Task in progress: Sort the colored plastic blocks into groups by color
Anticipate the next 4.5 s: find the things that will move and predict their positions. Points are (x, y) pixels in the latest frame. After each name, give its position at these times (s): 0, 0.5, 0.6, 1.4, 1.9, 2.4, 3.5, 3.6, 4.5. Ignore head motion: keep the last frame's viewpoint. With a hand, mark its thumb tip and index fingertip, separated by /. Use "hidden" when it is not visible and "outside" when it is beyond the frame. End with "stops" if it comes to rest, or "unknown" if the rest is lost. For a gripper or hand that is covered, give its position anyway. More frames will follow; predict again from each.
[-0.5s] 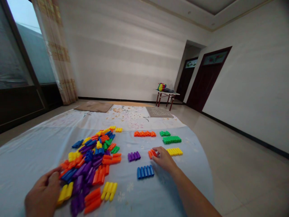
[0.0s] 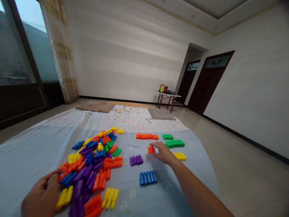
orange plastic block: (152, 149) (132, 135) stops
orange plastic block: (118, 162) (118, 162) (118, 162) (120, 162) (150, 149) (150, 154) (134, 134) stops
right hand: (153, 153)/(149, 145) (133, 138)/(131, 133) (134, 138)/(132, 135) (120, 168)/(115, 155) (147, 154)/(149, 148) (152, 157)/(148, 149) (137, 136)/(135, 130) (137, 136)/(134, 131) (109, 172)/(104, 164)

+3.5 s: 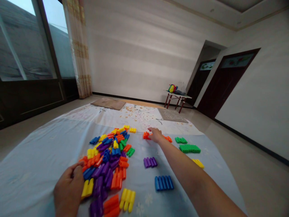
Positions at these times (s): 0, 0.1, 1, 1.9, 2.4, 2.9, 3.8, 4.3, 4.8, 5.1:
orange plastic block: (124, 162) (124, 162) (123, 163) (166, 157) (163, 154) (154, 133) stops
orange plastic block: (121, 174) (121, 174) (121, 174) (121, 174) (121, 174) (121, 174) (122, 175) (147, 162) (163, 155) (159, 164)
orange three-peg block: (116, 181) (116, 181) (116, 181) (116, 181) (116, 181) (116, 181) (116, 181) (142, 159) (157, 157) (150, 168)
left hand: (80, 166)/(83, 164) (79, 167)/(83, 164) (79, 167)/(83, 163) (80, 166)/(83, 164) (79, 166)/(82, 165) (79, 166)/(82, 165) (80, 167)/(83, 164) (80, 167)/(83, 164) (77, 166)/(80, 163) (139, 167)/(137, 153)
right hand: (149, 136)/(147, 130) (150, 136)/(147, 130) (125, 170)/(120, 162) (166, 153)/(167, 149) (164, 158)/(162, 150) (156, 136)/(153, 130) (115, 191)/(114, 174) (148, 160)/(142, 154) (167, 157)/(161, 150) (163, 163)/(155, 159)

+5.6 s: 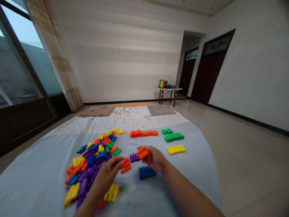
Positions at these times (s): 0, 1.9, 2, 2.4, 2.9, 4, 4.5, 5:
orange plastic block: (143, 153) (144, 132) stops
orange three-peg block: (126, 165) (117, 178) (117, 178) (118, 177) (142, 144) (153, 134) (139, 143) (134, 143)
right hand: (146, 146)/(138, 149) (147, 132)/(143, 127) (144, 133)/(139, 128) (120, 178)/(114, 170) (141, 145)/(139, 147) (155, 139)/(150, 132) (141, 146)/(137, 141) (135, 145)/(133, 141)

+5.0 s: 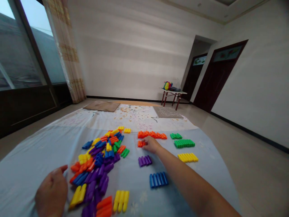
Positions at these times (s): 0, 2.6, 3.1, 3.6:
yellow three-peg block: (121, 201) (200, 154) (199, 154) (199, 157)
right hand: (144, 147)/(142, 142) (201, 157)/(195, 148) (202, 159)/(194, 148) (170, 173)/(163, 167)

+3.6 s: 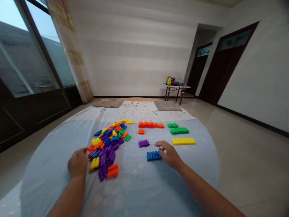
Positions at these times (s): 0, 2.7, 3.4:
orange three-peg block: (113, 171) (152, 124) (151, 124)
right hand: (161, 150)/(155, 146) (152, 128)/(149, 124) (89, 181)/(90, 163)

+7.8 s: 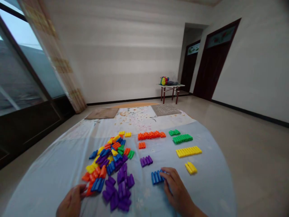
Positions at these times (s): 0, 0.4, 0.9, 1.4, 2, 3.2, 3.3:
blue plastic block: (98, 185) (98, 185) (105, 201) (103, 210) (134, 185) (171, 165) (171, 165)
orange plastic block: (90, 189) (89, 188) (99, 193) (105, 194) stops
right hand: (167, 182)/(159, 175) (169, 180)/(164, 175) (170, 179)/(164, 174) (155, 196)/(145, 193) (133, 193)/(129, 186) (177, 173)/(167, 162) (176, 175)/(167, 163)

